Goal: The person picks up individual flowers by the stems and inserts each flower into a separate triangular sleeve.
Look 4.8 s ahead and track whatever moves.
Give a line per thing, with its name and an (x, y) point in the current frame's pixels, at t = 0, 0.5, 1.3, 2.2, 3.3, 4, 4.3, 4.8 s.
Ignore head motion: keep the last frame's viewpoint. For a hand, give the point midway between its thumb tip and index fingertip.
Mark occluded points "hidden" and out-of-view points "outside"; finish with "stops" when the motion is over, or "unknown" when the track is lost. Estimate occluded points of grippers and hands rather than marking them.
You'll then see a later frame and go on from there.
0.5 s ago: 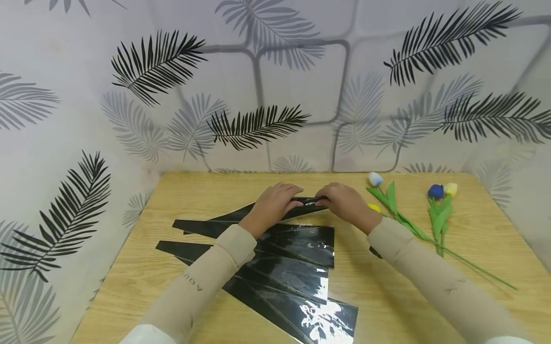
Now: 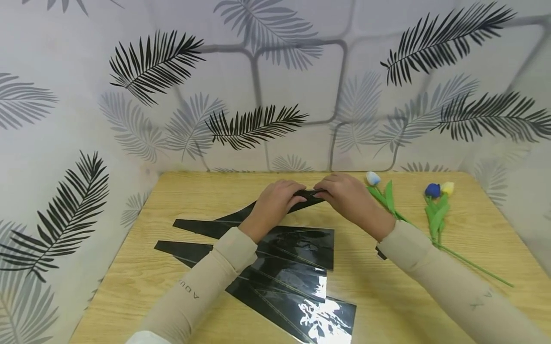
black triangular plastic sleeve: (301, 202) (295, 188) (316, 211) (327, 200) (322, 211) (316, 219) (311, 221) (324, 224)
left hand: (305, 192) (300, 180) (315, 172) (323, 182) (318, 183) (320, 190) (317, 189) (323, 191)
right hand: (314, 192) (328, 161) (321, 163) (327, 171) (325, 174) (328, 176) (326, 180) (328, 174)

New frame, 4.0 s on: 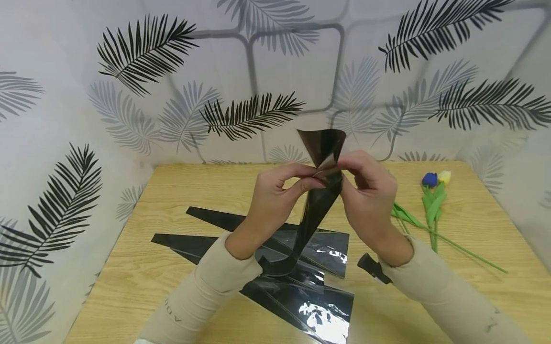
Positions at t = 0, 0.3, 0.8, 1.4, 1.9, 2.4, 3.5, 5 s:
black triangular plastic sleeve: (315, 208) (310, 209) (322, 213) (325, 212) (329, 211) (329, 211) (308, 209) (292, 189)
white and pale blue tulip: (399, 219) (399, 219) (399, 219) (399, 219) hidden hidden hidden (387, 192)
left hand: (318, 180) (315, 179) (322, 181) (323, 175) (315, 174) (309, 173) (298, 169) (286, 188)
right hand: (326, 165) (325, 169) (327, 163) (328, 165) (331, 164) (341, 164) (337, 166) (372, 173)

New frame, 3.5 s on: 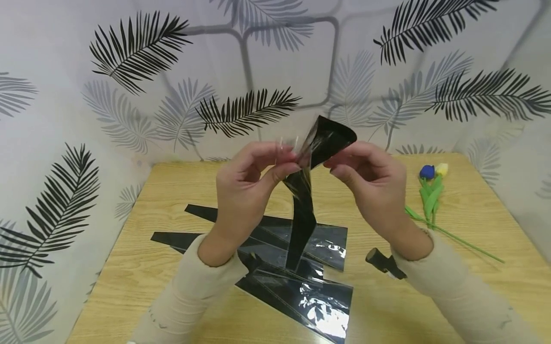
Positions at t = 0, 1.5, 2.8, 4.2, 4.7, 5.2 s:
black triangular plastic sleeve: (303, 204) (288, 185) (293, 189) (287, 208) (285, 214) (283, 222)
white and pale blue tulip: hidden (385, 186) (388, 163) hidden (387, 133) (364, 148)
left hand: (292, 164) (281, 184) (289, 189) (297, 193) stops
right hand: (332, 161) (369, 168) (375, 141) unknown

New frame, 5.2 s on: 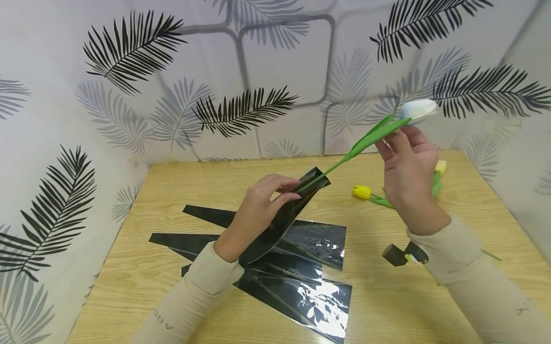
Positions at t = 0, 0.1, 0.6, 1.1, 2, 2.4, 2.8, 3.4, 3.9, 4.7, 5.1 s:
black triangular plastic sleeve: (281, 222) (280, 224) (278, 229) (277, 232) (280, 231) (282, 224) (287, 219) (294, 213) (297, 211) stops
white and pale blue tulip: (362, 146) (359, 149) (345, 161) (334, 171) (318, 186) (316, 185) (316, 188) (319, 193) (319, 192) (320, 188) (320, 187)
left hand: (298, 191) (299, 191) (301, 189) (302, 189) (305, 185) (305, 184) (305, 182) (312, 186) (312, 185) (314, 185) (311, 181)
right hand: (383, 129) (380, 131) (367, 141) (358, 146) (341, 163) (341, 164) (340, 172) (337, 179) (338, 181) (339, 179) (344, 175)

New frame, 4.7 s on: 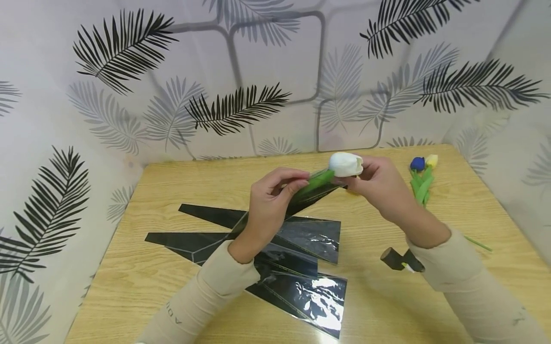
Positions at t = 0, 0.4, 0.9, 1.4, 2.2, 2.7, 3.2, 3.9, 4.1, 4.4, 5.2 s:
black triangular plastic sleeve: (292, 207) (292, 208) (292, 206) (290, 203) (299, 209) (290, 199) (306, 201) (295, 202) (287, 199) (284, 188) (290, 175)
white and pale blue tulip: (313, 183) (312, 183) (312, 181) (308, 177) (310, 180) (306, 166) (316, 161) (305, 170) (299, 170) (296, 165) (309, 162)
left hand: (306, 180) (303, 177) (302, 174) (296, 168) (299, 159) (296, 142) (303, 138) (301, 135) (302, 135) (304, 138) (314, 151)
right hand: (331, 174) (335, 170) (347, 166) (349, 153) (340, 150) (345, 145) (353, 125) (351, 128) (346, 135) (342, 146) (336, 167)

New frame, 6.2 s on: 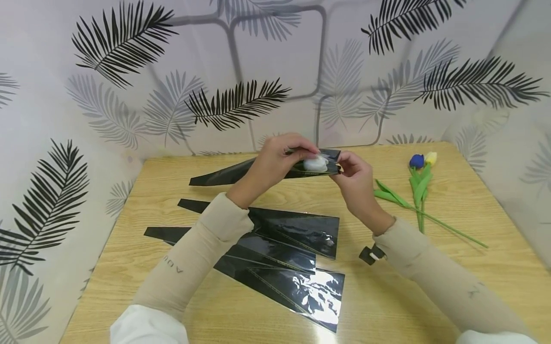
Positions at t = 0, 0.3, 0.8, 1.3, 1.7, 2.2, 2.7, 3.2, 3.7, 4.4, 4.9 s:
black triangular plastic sleeve: (244, 171) (249, 172) (255, 175) (256, 177) (260, 179) (261, 181) (263, 183) (261, 183) stops
white and pale blue tulip: (307, 166) (307, 167) (309, 169) (308, 172) (310, 177) (310, 181) (313, 183) (308, 186) (306, 186) stops
left hand: (314, 155) (313, 159) (315, 162) (316, 164) (318, 168) (318, 171) (319, 173) (316, 175) (314, 177) stops
right hand: (326, 166) (325, 167) (326, 170) (323, 174) (323, 178) (322, 184) (328, 188) (329, 194) (311, 221) (313, 230) (313, 228)

